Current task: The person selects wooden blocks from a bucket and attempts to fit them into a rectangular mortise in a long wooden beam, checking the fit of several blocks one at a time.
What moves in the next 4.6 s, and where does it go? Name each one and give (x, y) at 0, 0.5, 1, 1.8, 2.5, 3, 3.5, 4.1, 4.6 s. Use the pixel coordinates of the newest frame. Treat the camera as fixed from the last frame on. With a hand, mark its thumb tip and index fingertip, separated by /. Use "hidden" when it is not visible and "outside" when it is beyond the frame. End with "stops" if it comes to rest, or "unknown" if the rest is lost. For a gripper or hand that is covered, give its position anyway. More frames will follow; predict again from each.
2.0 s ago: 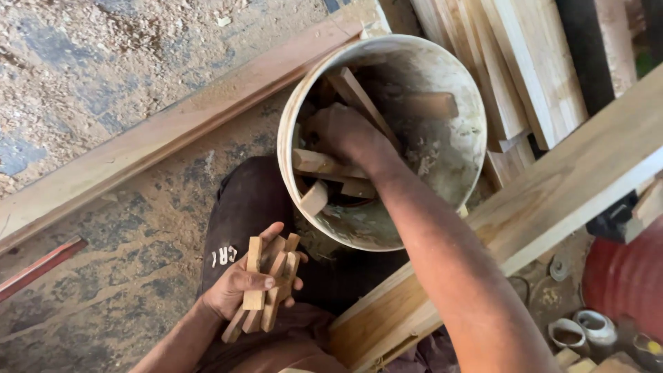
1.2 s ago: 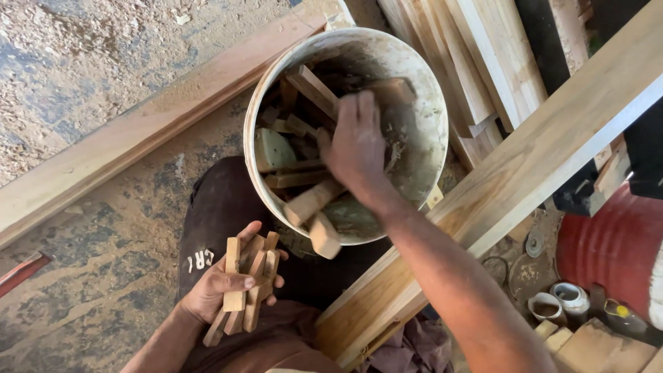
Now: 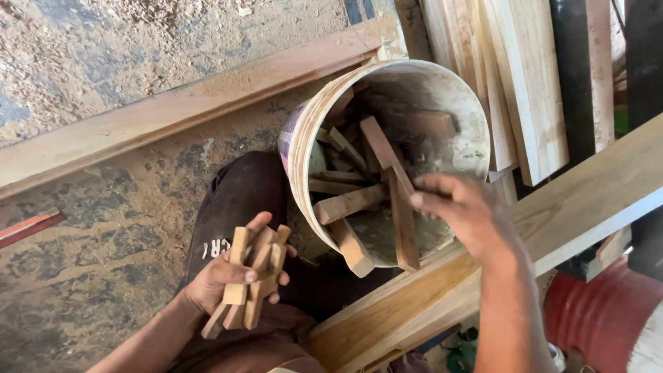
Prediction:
bunch of small wooden pieces: (252, 280) (259, 268) (223, 293) (224, 316) (210, 314) (201, 284) (188, 274) (188, 265) (181, 268)
flat reddish notched wooden piece: (385, 153) (364, 210) (242, 300) (237, 314) (201, 325) (185, 296) (170, 286) (167, 275) (161, 278)
light brown stepped wooden block: hidden hidden hidden (406, 204) (246, 314) (229, 290) (214, 280) (213, 270) (206, 272)
roll of masking tape: hidden hidden hidden hidden hidden hidden (339, 142) (370, 194) (421, 249)
small pale wooden piece: (237, 265) (233, 246) (201, 263) (211, 263) (185, 193) stops
left hand: (256, 278)/(271, 213) (250, 261)/(257, 177) (202, 297)/(235, 218) (209, 304)/(251, 221) (179, 322)/(230, 254) (177, 296)/(227, 230) (151, 282)/(198, 216) (146, 271)/(190, 213) (138, 275)/(180, 213)
right hand: (414, 201)/(416, 188) (403, 284)/(389, 269) (369, 121)/(387, 125) (426, 208)/(408, 189) (332, 119)/(339, 118) (325, 135)/(324, 119) (344, 162)/(342, 148) (375, 198)/(375, 189) (338, 155)/(328, 141)

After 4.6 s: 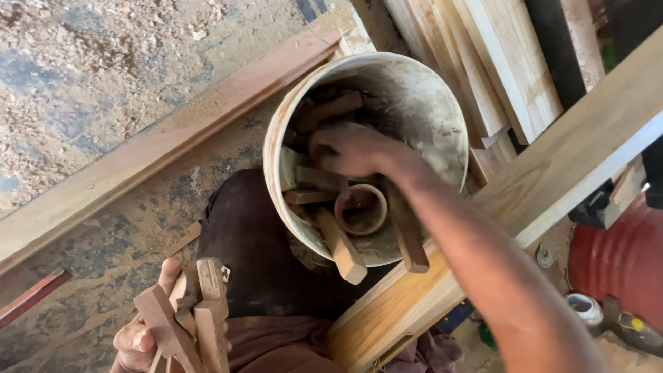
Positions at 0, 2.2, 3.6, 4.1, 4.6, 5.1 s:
brown wooden marking gauge: hidden (570, 338) (468, 324) outside (526, 342) (470, 351)
long wooden beam with mortise: (502, 207) (502, 207) (398, 209) (431, 227) (397, 222) (374, 244)
left hand: (144, 334)/(175, 261) (236, 188)/(235, 168) (392, 344)/(389, 323) outside (439, 357)/(428, 331) (403, 317)/(405, 312)
right hand: (325, 166)/(313, 153) outside/(567, 361) (491, 349)/(483, 321) outside (534, 369)/(540, 341) (477, 362)/(485, 340)

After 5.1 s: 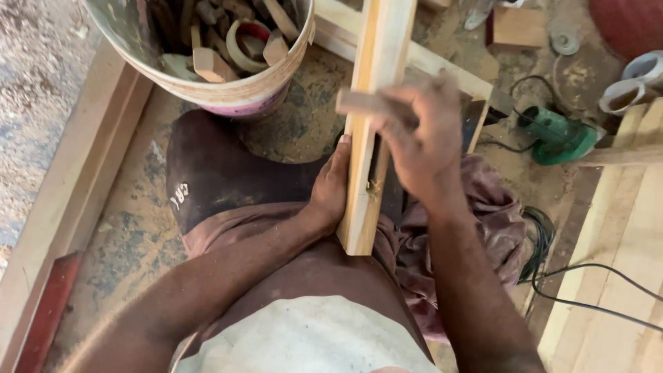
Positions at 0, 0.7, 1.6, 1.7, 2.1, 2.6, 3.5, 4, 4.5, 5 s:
brown wooden marking gauge: (373, 105) (383, 35) (381, 35) (380, 35) (399, 114) (362, 156) (456, 123) (386, 232) (384, 240) (381, 234)
long wooden beam with mortise: (373, 130) (373, 145) (373, 145) (370, 145) (370, 143) (373, 145) (377, 154) (372, 148) (375, 147) (370, 143)
right hand: (377, 106)/(391, 85) (395, 52)/(412, 22) (398, 50)/(407, 31) (398, 52)/(404, 30) (403, 125)/(412, 105) (368, 156)/(379, 136) (480, 122)/(459, 114) (375, 203)/(388, 186) (369, 206)/(393, 198) (371, 204)/(384, 186)

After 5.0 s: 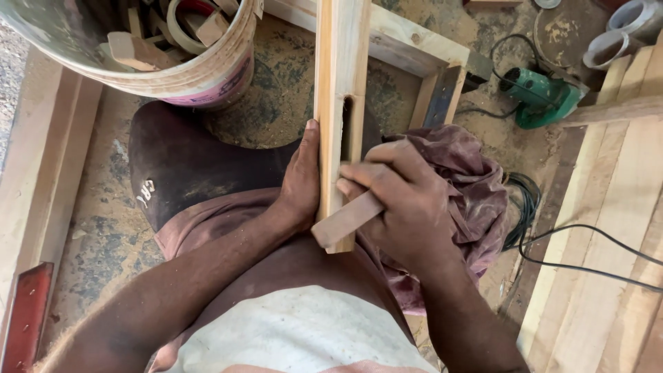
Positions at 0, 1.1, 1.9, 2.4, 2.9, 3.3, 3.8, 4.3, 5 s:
brown wooden marking gauge: (349, 219) (429, 192) (325, 211) (328, 196) (331, 153) (334, 56) (334, 191) (346, 44) (437, 93)
long wooden beam with mortise: (340, 124) (343, 127) (341, 122) (347, 121) (345, 125) (340, 128) (349, 131) (347, 137) (348, 131)
left hand: (309, 125)/(348, 138) (311, 127)/(350, 137) (305, 119)/(339, 125) (310, 119)/(342, 121) (310, 119)/(347, 127) (312, 125)/(347, 133) (314, 127)/(350, 132) (319, 132)/(355, 145) (317, 130)/(355, 137)
right hand: (338, 188)/(349, 168) (402, 175)/(406, 168) (330, 219)/(341, 189) (336, 197)/(347, 173) (346, 158)/(353, 146) (339, 67)/(355, 44) (348, 188)/(351, 170) (357, 55)/(360, 36) (471, 96)/(419, 93)

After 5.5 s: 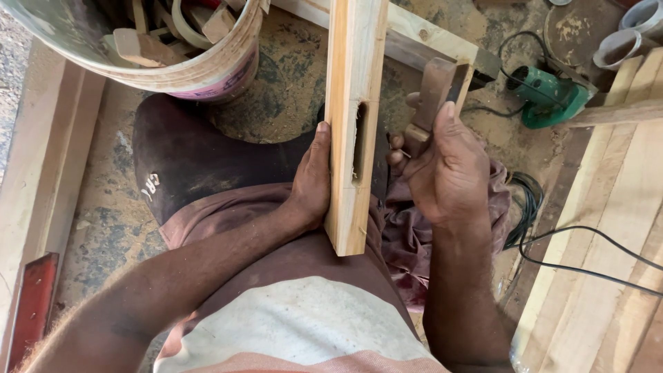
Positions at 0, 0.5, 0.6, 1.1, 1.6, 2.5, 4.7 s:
brown wooden marking gauge: (429, 104) (422, 109) (423, 110) (424, 114) (421, 114) (410, 99) hidden
long wooden beam with mortise: (352, 128) (351, 125) (351, 125) (350, 125) (350, 123) (348, 118) (470, 85)
left hand: (321, 128)/(360, 137) (319, 126)/(358, 133) (321, 126)/(358, 133) (319, 127)/(359, 136) (319, 128)/(357, 138) (319, 120)/(355, 131) outside/(414, 16)
right hand: (457, 107)/(417, 99) (450, 111)/(411, 104) (450, 113)/(413, 105) (451, 116)/(412, 107) (447, 116)/(413, 106) (435, 124)/(423, 89) unknown

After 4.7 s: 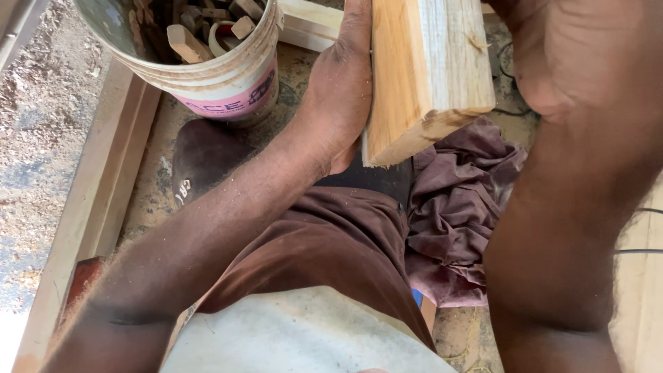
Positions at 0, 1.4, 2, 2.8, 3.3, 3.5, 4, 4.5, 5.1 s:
brown wooden marking gauge: hidden hidden (456, 63) (427, 120) (430, 116) (429, 115) (419, 115) (359, 111) (374, 102)
long wooden beam with mortise: (427, 78) (410, 77) (353, 101) (337, 83) (337, 85) (340, 89) (343, 47) (343, 47) (362, 88)
left hand: (352, 5)/(378, 36) (351, 27)/(367, 41) (328, 116)/(365, 131) (316, 123)/(352, 130) (315, 133)/(351, 143) (317, 135)/(349, 143) (321, 141)/(319, 110) (326, 97)/(328, 90) (351, 107)/(347, 85)

